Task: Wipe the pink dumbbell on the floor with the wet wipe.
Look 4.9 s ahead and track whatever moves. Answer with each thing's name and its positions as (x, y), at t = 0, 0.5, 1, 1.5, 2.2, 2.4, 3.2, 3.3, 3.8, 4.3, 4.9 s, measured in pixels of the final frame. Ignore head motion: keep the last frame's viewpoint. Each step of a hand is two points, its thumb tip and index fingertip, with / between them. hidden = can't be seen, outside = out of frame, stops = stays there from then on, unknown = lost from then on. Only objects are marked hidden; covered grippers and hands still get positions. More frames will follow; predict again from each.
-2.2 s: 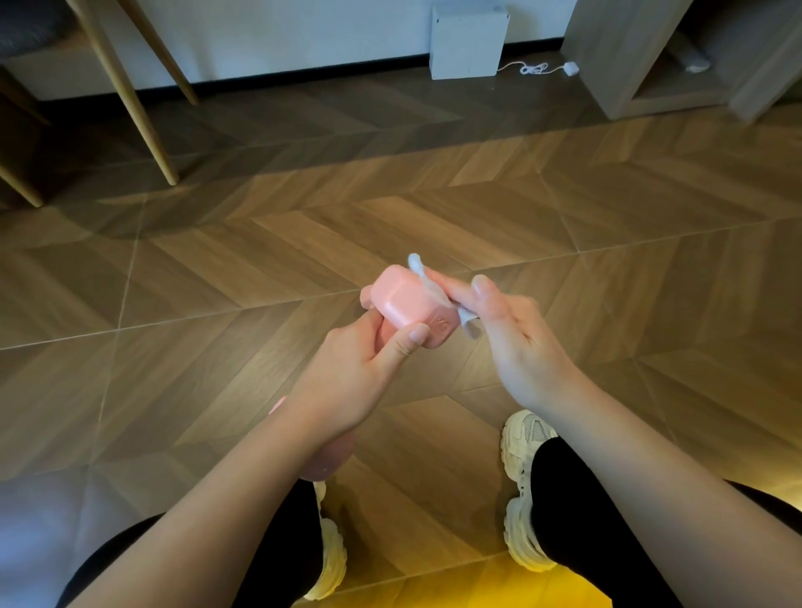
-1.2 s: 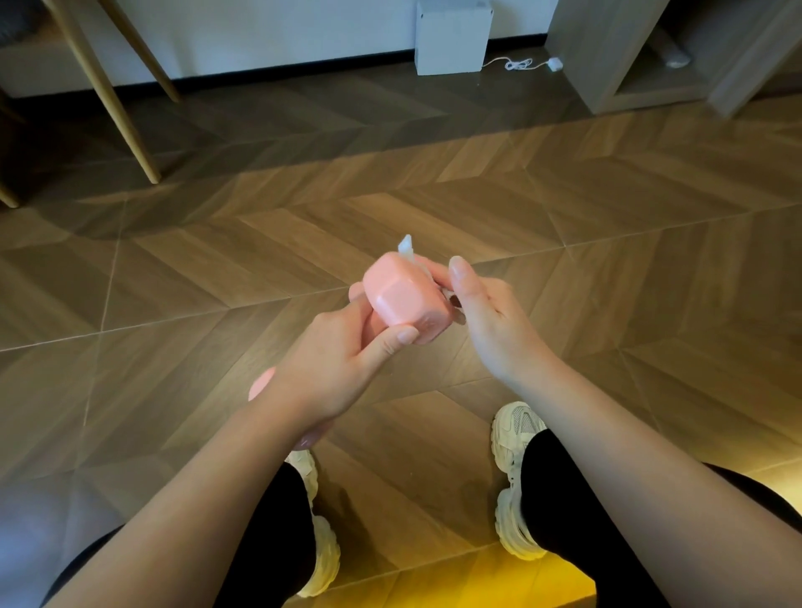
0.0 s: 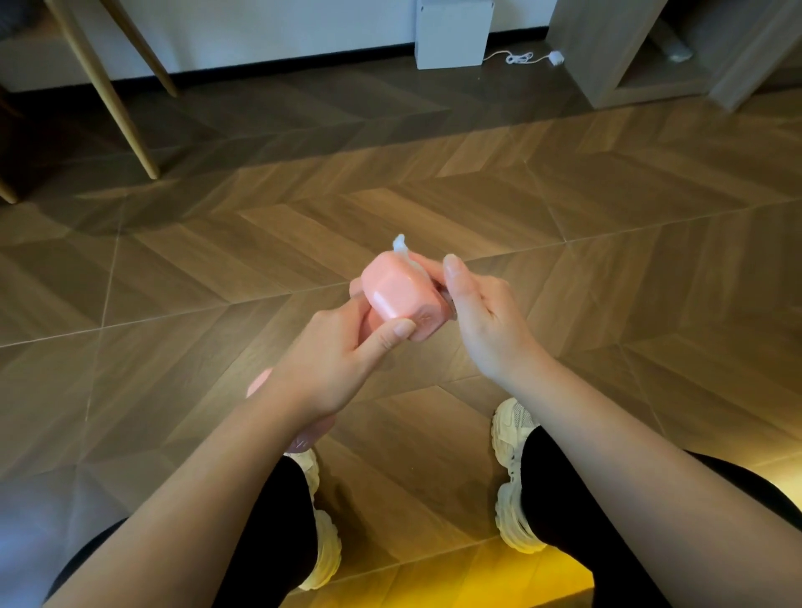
pink dumbbell: (368, 331) (367, 326) (346, 335) (360, 323) (291, 270) (279, 264) (285, 290) (283, 286) (285, 290) (288, 294) (293, 292)
white wet wipe: (406, 253) (409, 252) (417, 268) (453, 354) (400, 255) (360, 264) (372, 320) (375, 317) (384, 324) (384, 324) (391, 322)
left hand: (406, 319)/(384, 335) (408, 322)/(383, 330) (424, 347)/(387, 302) (419, 330)/(381, 308) (293, 216)/(288, 245) (284, 211)/(275, 239) (302, 253)/(286, 277) (300, 250)/(284, 276) (301, 252)/(283, 274) (296, 250)/(281, 275) (305, 251)/(289, 277)
right hand: (444, 263)/(420, 294) (451, 264)/(417, 294) (420, 281)/(395, 302) (420, 306)/(404, 312) (367, 308)/(382, 243) (379, 308)/(362, 269) (363, 287)/(344, 321) (370, 288)/(346, 321) (364, 325)/(368, 354) (368, 330)/(372, 334) (376, 303)/(355, 309)

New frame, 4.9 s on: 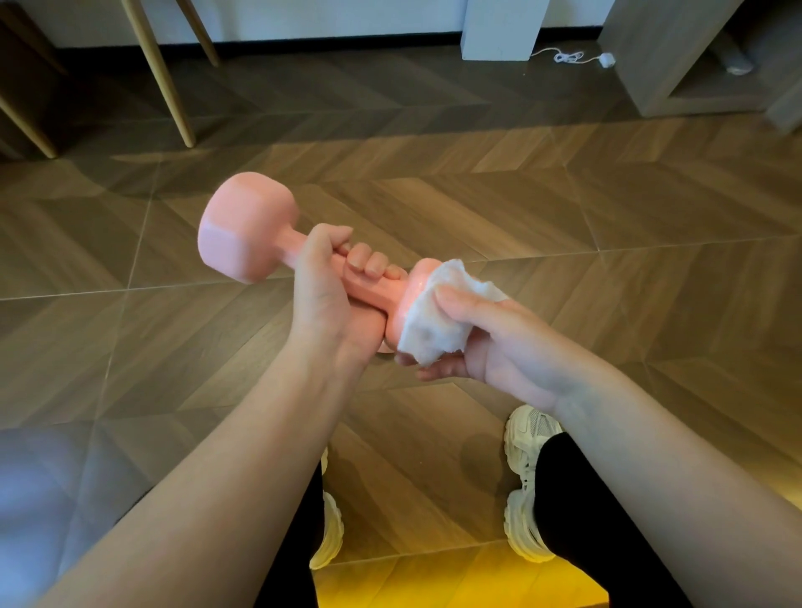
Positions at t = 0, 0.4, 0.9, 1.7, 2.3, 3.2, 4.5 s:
pink dumbbell: (341, 271) (346, 276) (338, 277) (345, 285) (345, 284) (358, 269) (352, 279)
white wet wipe: (439, 312) (440, 317) (422, 322) (492, 261) (447, 283) (474, 305) (447, 326)
left hand: (356, 230)/(340, 255) (356, 223)/(343, 249) (350, 238)/(336, 261) (358, 246)/(344, 266) (358, 243)/(344, 263) (374, 226)/(351, 247) (355, 229)/(340, 253)
right hand: (428, 291)/(401, 295) (424, 298)/(410, 277) (405, 294)/(392, 284) (524, 234)/(536, 240) (452, 293)/(444, 272) (448, 300)/(408, 302) (417, 321)/(409, 303)

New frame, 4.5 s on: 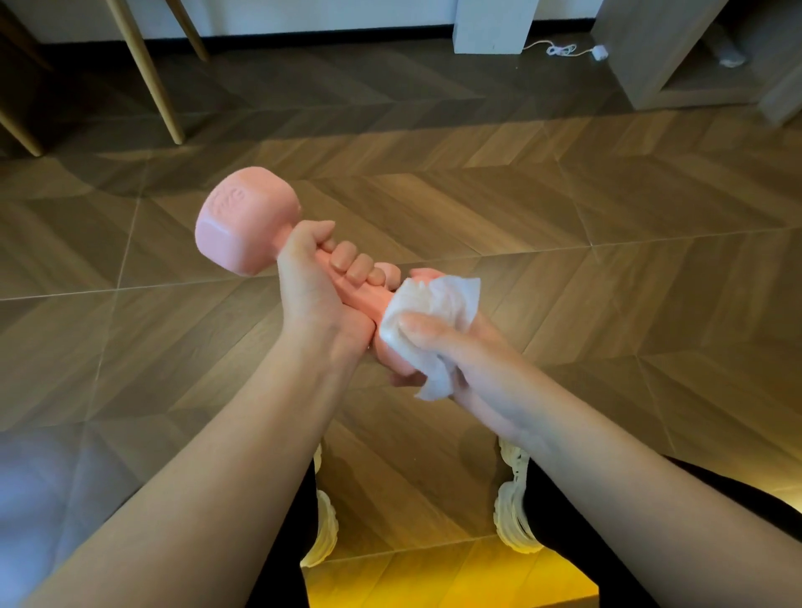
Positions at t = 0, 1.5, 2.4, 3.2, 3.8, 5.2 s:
white wet wipe: (432, 323) (436, 313) (435, 310) (452, 315) (435, 314) (436, 315)
right hand: (401, 319)/(396, 301) (406, 298)/(392, 292) (409, 286)/(393, 286) (419, 302)/(393, 301) (406, 291)/(392, 292) (405, 291)/(393, 294)

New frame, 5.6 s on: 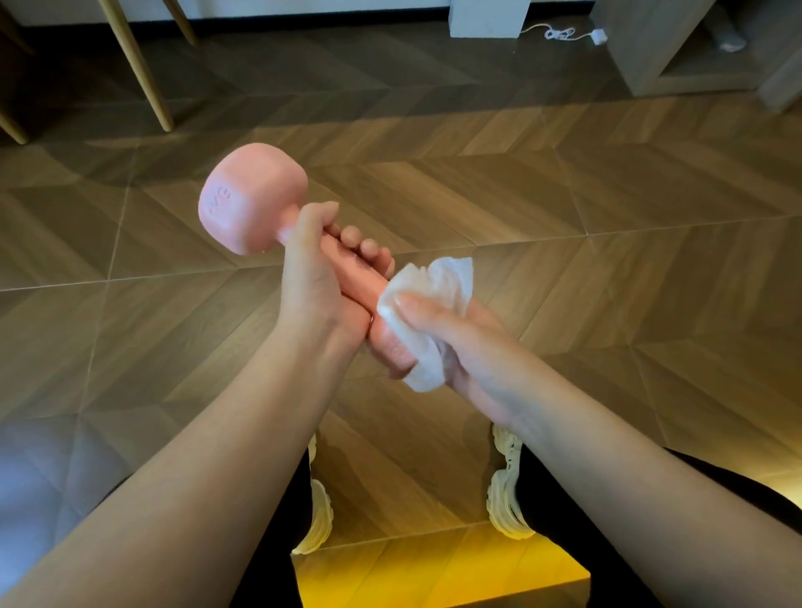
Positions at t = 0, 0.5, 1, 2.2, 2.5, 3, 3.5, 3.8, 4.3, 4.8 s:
pink dumbbell: (338, 263) (327, 261) (331, 263) (336, 249) (335, 244) (341, 257) (346, 264) (326, 261) (320, 256) (329, 259)
white wet wipe: (427, 313) (422, 308) (436, 307) (449, 317) (447, 309) (447, 324) (447, 322) (422, 303) (411, 275) (404, 310)
left hand: (345, 209)/(334, 235) (335, 210)/(316, 236) (340, 212)/(328, 236) (355, 203)/(328, 226) (352, 194)/(334, 218) (357, 205)/(333, 227) (360, 211)/(339, 232) (341, 204)/(320, 230) (326, 202)/(306, 227) (353, 206)/(329, 231)
right hand: (395, 296)/(388, 283) (388, 292)/(380, 289) (409, 279)/(397, 279) (413, 286)/(374, 298) (423, 275)/(378, 296) (421, 285)/(382, 303) (445, 284)/(434, 296) (418, 338)/(398, 278) (389, 370)/(410, 271) (389, 367)/(400, 300)

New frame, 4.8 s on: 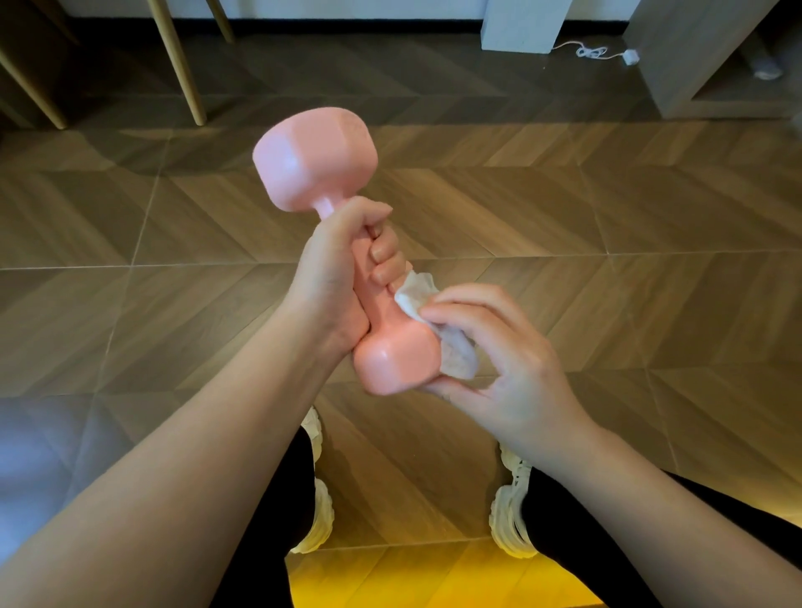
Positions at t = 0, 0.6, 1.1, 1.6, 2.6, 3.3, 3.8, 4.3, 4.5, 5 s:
pink dumbbell: (362, 262) (374, 273) (394, 281) (395, 287) (390, 287) (387, 293) (392, 285) stops
white wet wipe: (432, 317) (429, 325) (432, 334) (429, 335) (423, 331) (424, 336) (433, 335) (432, 334) (439, 335) (429, 327)
left hand: (390, 211)/(367, 235) (402, 225)/(381, 248) (430, 238)/(406, 265) (431, 228)/(410, 253) (417, 237)/(405, 251) (412, 239)/(398, 254) (420, 234)/(409, 250) (427, 234)/(407, 250) (421, 231)/(401, 247) (429, 233)/(412, 250)
right hand: (413, 374)/(429, 308) (401, 393)/(403, 316) (402, 405)/(417, 350) (401, 406)/(430, 358) (411, 396)/(432, 350) (398, 415)/(409, 353) (432, 385)/(437, 338) (420, 390)/(436, 354) (414, 389)/(435, 353) (407, 390)/(425, 342)

